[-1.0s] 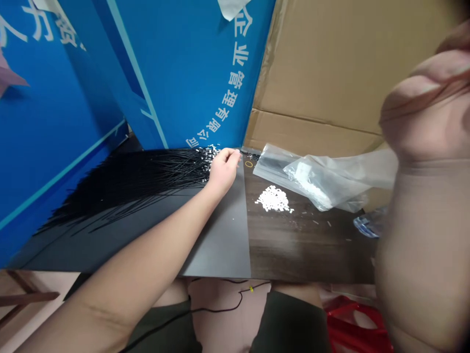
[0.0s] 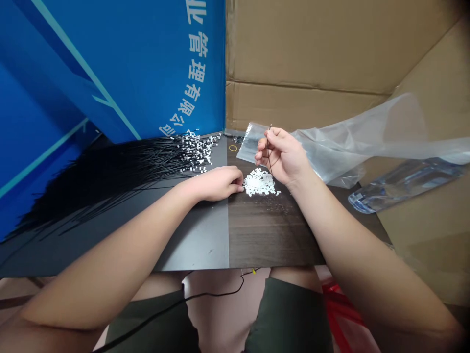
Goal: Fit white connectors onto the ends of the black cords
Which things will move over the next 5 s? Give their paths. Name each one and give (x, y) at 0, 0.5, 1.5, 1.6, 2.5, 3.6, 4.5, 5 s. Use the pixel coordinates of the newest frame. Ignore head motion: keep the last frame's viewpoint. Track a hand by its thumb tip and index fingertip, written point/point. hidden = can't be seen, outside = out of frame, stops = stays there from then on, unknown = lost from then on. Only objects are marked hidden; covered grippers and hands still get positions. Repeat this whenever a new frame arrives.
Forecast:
thin black cord: (272, 180) (276, 226) (277, 225) (278, 226) (279, 225) (281, 223) stops
left hand: (242, 189)/(239, 188) (241, 152)/(237, 152) (242, 157)/(241, 148) (241, 158)/(240, 148) (243, 157)/(237, 152) (233, 151)/(231, 152) (235, 153)/(233, 153) (236, 156)/(235, 155)
right hand: (263, 128)/(270, 138) (241, 145)/(250, 150) (236, 150)/(239, 155) (237, 151)/(240, 156) (239, 151)/(243, 158) (234, 154)/(238, 161) (234, 158)/(242, 163) (238, 159)/(241, 162)

